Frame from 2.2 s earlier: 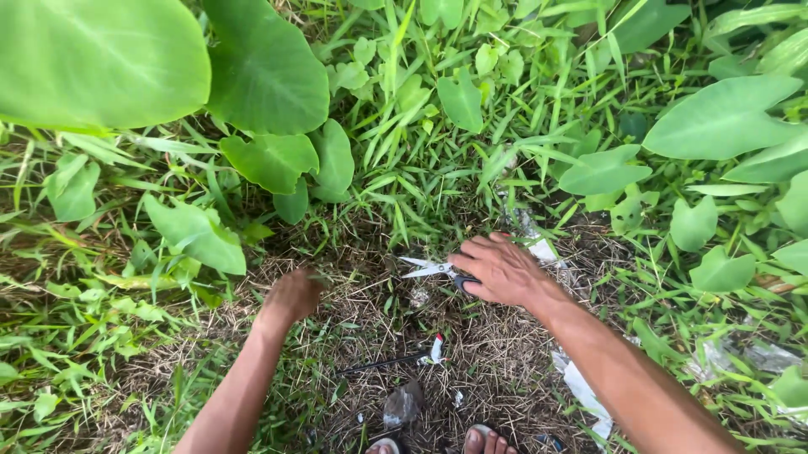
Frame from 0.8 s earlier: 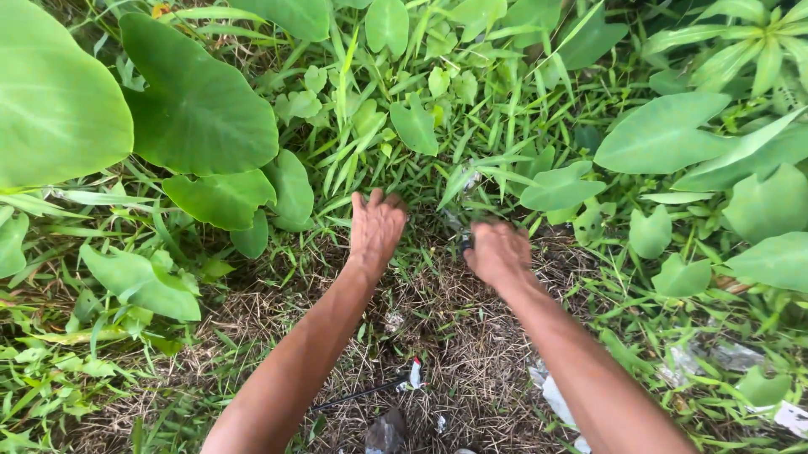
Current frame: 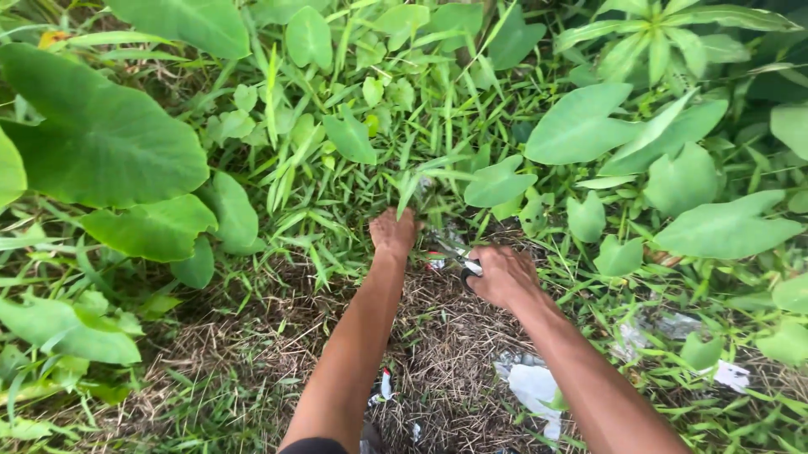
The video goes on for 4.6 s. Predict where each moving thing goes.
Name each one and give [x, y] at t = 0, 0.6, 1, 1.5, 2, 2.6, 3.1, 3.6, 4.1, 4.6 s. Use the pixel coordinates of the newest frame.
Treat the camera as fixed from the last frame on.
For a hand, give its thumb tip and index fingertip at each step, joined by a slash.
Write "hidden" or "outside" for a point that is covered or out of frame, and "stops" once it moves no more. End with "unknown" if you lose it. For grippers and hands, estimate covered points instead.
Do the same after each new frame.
black-handled scissors: [463, 261] [396, 251] [457, 251] [444, 257] [432, 235] [461, 254] [425, 248] [481, 255] [413, 270] [227, 350]
bunch of green grass: [407, 192] [379, 196] [351, 192] [419, 204] [405, 198] [404, 191] [395, 200] [314, 216] [241, 239] [178, 391]
left hand: [413, 219]/[406, 220] [355, 218]/[345, 227] [327, 207]/[335, 213] [412, 228]/[403, 223] [390, 211]/[381, 225] [413, 230]/[413, 223] [385, 226]/[377, 222] [319, 227]/[328, 229] [237, 250]/[249, 241] [173, 424]/[158, 392]
right hand: [470, 281]/[474, 257] [410, 253]/[410, 253] [464, 267]/[459, 248] [457, 264]/[458, 248] [440, 243]/[439, 255] [478, 275]/[475, 250] [447, 249]/[438, 248] [492, 270]/[483, 254] [430, 300]/[429, 263] [252, 368]/[238, 333]

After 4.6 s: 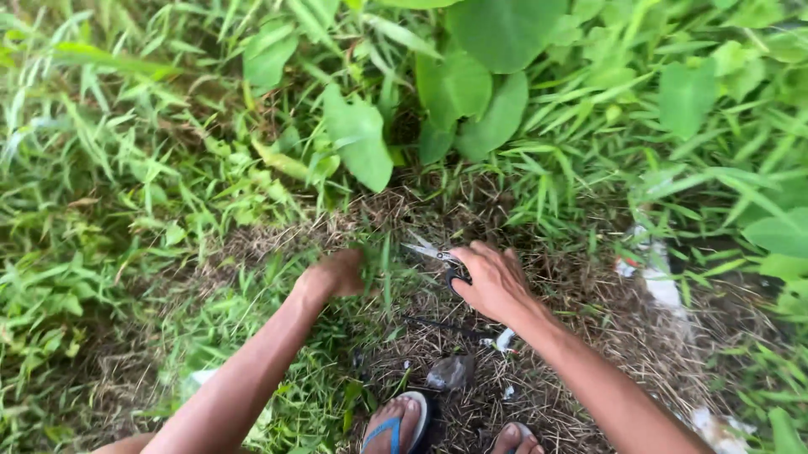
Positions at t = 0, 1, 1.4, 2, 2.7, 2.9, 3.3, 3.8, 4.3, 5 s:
black-handled scissors: [444, 256] [636, 226] [615, 225] [613, 222] [663, 272] [624, 263] [574, 252] [600, 266] [576, 251] [487, 250]
left hand: [368, 284]/[363, 254] [556, 208]/[537, 208] [554, 220]/[541, 202] [555, 206]/[549, 206] [539, 236]/[532, 224] [516, 227]/[509, 222] [535, 234]/[524, 234] [516, 229]/[501, 237] [521, 226]/[507, 234] [421, 279]/[407, 253]
right hand: [457, 282]/[458, 248] [661, 257]/[659, 227] [646, 252]/[628, 226] [625, 245]/[615, 242] [676, 306]/[681, 273] [641, 297]/[640, 266] [586, 261]/[586, 243] [625, 296]/[618, 266] [612, 269]/[601, 266] [502, 277]/[498, 239]

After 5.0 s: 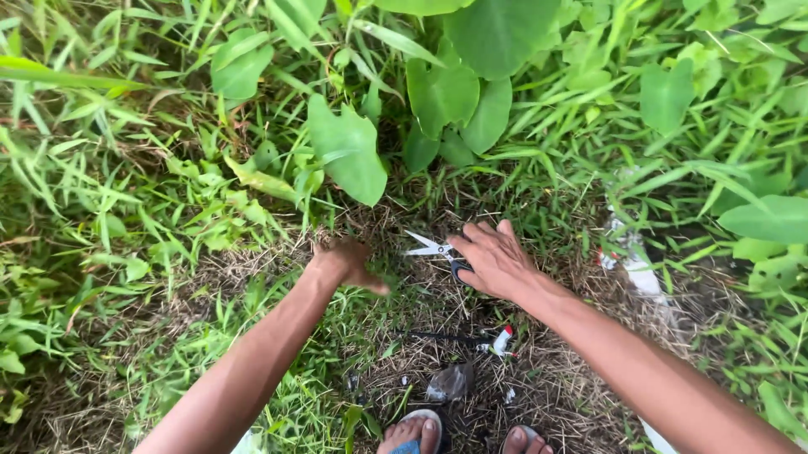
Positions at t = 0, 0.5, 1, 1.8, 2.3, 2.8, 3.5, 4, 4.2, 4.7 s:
black-handled scissors: [443, 250] [543, 246] [574, 253] [529, 239] [548, 241] [539, 246] [512, 232] [579, 241] [627, 244] [615, 242]
left hand: [381, 287]/[364, 262] [474, 216]/[458, 214] [491, 229]/[482, 228] [505, 233]/[489, 236] [465, 228]/[458, 238] [471, 232]/[452, 224] [475, 223]/[467, 230] [474, 256]/[454, 247] [496, 270]/[470, 239] [540, 237]/[535, 234]
right hand: [461, 275]/[453, 237] [559, 279]/[558, 239] [592, 279]/[590, 250] [551, 257]/[546, 232] [569, 267]/[561, 230] [573, 257]/[560, 265] [530, 239]/[525, 233] [595, 272]/[590, 240] [641, 274]/[643, 240] [647, 266]/[630, 241]

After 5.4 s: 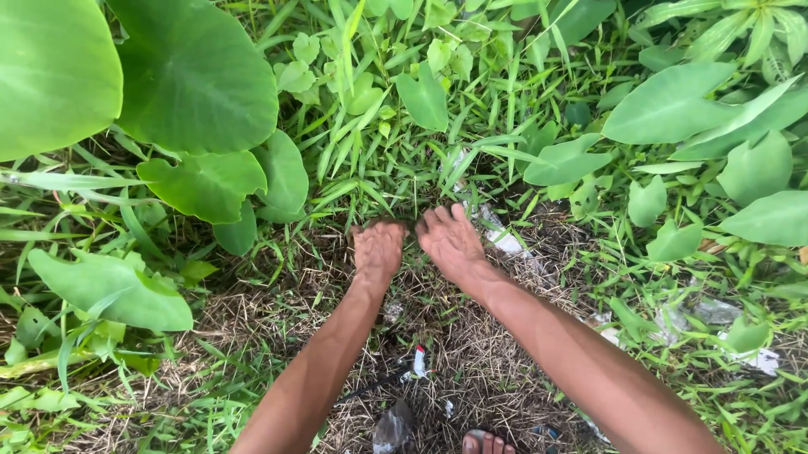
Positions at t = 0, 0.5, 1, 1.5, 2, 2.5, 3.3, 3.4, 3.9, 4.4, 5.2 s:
black-handled scissors: [419, 230] [471, 239] [423, 228] [425, 237] [460, 235] [453, 242] [460, 251] [476, 249] [501, 252] [445, 248] [437, 246]
left hand: [390, 237]/[389, 240] [391, 232]/[391, 228] [370, 221]/[373, 224] [352, 238]/[347, 250] [412, 247]/[406, 219] [394, 231]/[389, 231] [410, 243]/[400, 212] [410, 251]/[387, 248] [376, 243]/[375, 242] [372, 244]/[370, 242] [376, 236]/[368, 242]
right hand: [435, 239]/[430, 229] [494, 263]/[482, 230] [448, 251]/[435, 221] [451, 252]/[440, 245] [483, 258]/[472, 227] [472, 258]/[459, 234] [488, 260]/[469, 239] [498, 268]/[486, 240] [511, 277]/[511, 243] [457, 267]/[453, 243] [462, 262]/[448, 236]

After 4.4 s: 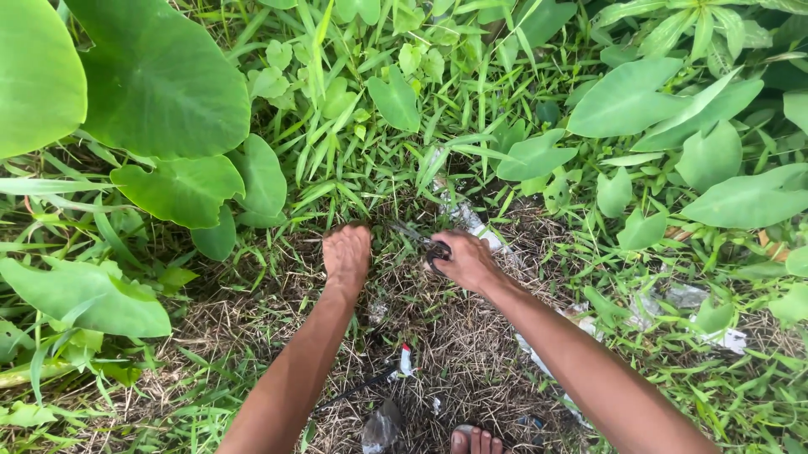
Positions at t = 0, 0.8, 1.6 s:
right hand: [437, 262]/[433, 239] [443, 258]/[428, 232] [460, 255]/[448, 254]

